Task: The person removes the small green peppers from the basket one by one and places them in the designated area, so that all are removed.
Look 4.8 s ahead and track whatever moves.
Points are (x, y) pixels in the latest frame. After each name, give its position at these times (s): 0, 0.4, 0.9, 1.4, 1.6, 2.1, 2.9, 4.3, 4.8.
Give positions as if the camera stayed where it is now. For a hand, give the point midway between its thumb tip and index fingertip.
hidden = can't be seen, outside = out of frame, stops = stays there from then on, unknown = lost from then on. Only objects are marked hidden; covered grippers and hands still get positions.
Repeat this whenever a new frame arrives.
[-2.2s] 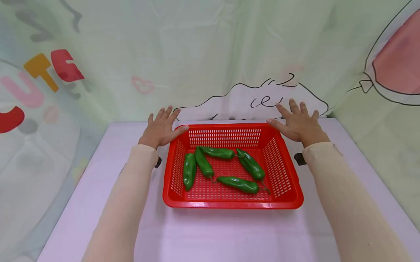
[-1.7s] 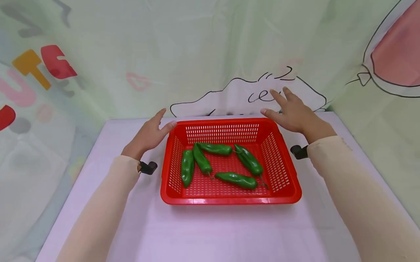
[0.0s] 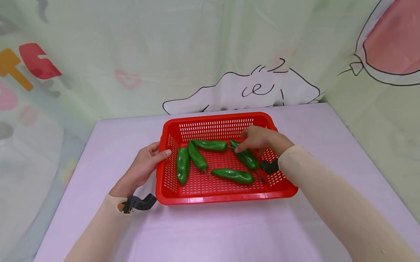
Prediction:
green pepper: (245, 156) (246, 157) (245, 156) (245, 155) (244, 153) (245, 150) (255, 141) (286, 131) (294, 134)
right hand: (248, 146) (248, 153) (249, 154) (250, 154) (250, 153) (251, 150) (260, 141) (291, 126) (300, 130)

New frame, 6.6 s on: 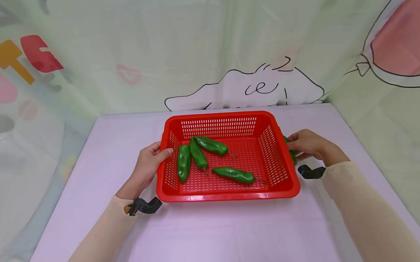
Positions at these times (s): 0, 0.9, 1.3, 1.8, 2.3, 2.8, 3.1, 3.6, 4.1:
right hand: (292, 145) (290, 146) (291, 147) (294, 139) (292, 118) (269, 116) (256, 120) (240, 127) (231, 134)

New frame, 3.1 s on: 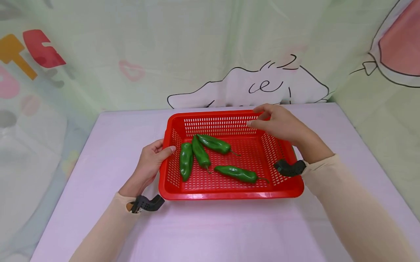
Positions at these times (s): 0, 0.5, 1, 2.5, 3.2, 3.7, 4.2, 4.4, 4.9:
green pepper: (215, 144) (215, 144) (215, 144) (214, 144) (215, 141) (226, 135) (242, 126) (249, 120) (267, 116)
right hand: (260, 118) (243, 125) (234, 133) (225, 145) (226, 141) (236, 135) (252, 128) (258, 123) (276, 117)

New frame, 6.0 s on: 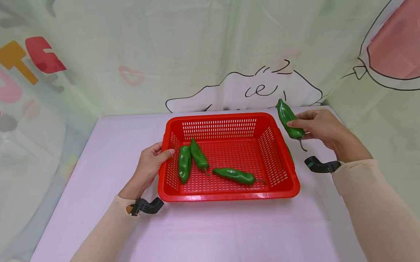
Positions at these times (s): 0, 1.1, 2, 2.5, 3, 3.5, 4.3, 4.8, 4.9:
green pepper: (289, 120) (298, 136) (297, 144) stops
right hand: (300, 120) (308, 136) (309, 145) (308, 147) (308, 147) (309, 143) (302, 111) (280, 109) (275, 109)

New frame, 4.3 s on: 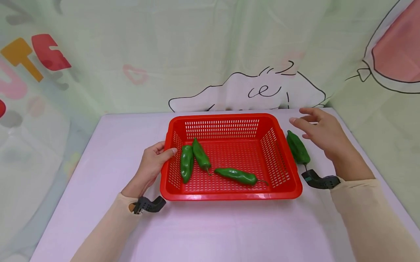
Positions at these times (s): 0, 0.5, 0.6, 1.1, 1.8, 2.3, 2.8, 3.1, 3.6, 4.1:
right hand: (305, 113) (283, 110) (278, 110) (255, 123) (240, 152) (239, 168) (240, 173) (241, 176) (241, 174) (240, 166)

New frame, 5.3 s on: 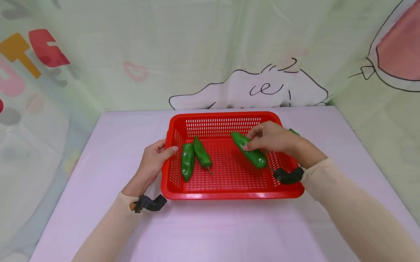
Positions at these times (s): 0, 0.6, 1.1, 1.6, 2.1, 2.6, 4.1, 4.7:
green pepper: (249, 150) (266, 139) (277, 133) (295, 131) (307, 131) (313, 133) (316, 144) (314, 147)
right hand: (254, 145) (270, 134) (283, 127) (300, 124) (313, 123) (318, 126) (325, 139) (323, 142)

